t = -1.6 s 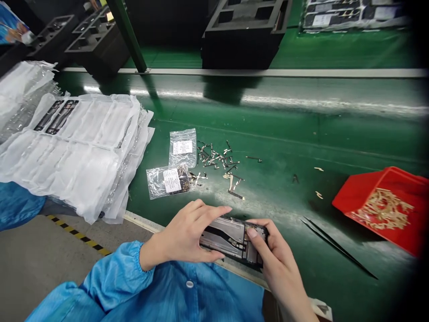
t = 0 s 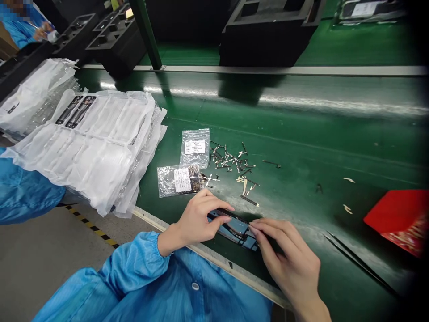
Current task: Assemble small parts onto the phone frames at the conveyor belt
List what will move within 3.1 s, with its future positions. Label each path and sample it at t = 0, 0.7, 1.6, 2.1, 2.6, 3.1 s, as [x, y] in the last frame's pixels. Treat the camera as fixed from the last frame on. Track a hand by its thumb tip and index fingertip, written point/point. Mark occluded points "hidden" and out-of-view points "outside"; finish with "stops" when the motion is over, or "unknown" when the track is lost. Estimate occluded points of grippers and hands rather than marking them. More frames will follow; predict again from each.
black phone frame: [235, 230] [235, 237] [232, 237] [233, 241] [239, 253] [238, 256]
left hand: [233, 218]/[235, 212] [224, 222]/[229, 232] [220, 225]/[239, 240] [223, 230]/[225, 237] [218, 236]/[239, 247] [214, 234]/[235, 250]
right hand: [256, 229]/[252, 229] [255, 240]/[252, 241] [253, 248]/[253, 250] [252, 249]/[251, 252] [253, 262]/[248, 250] [255, 265]/[250, 256]

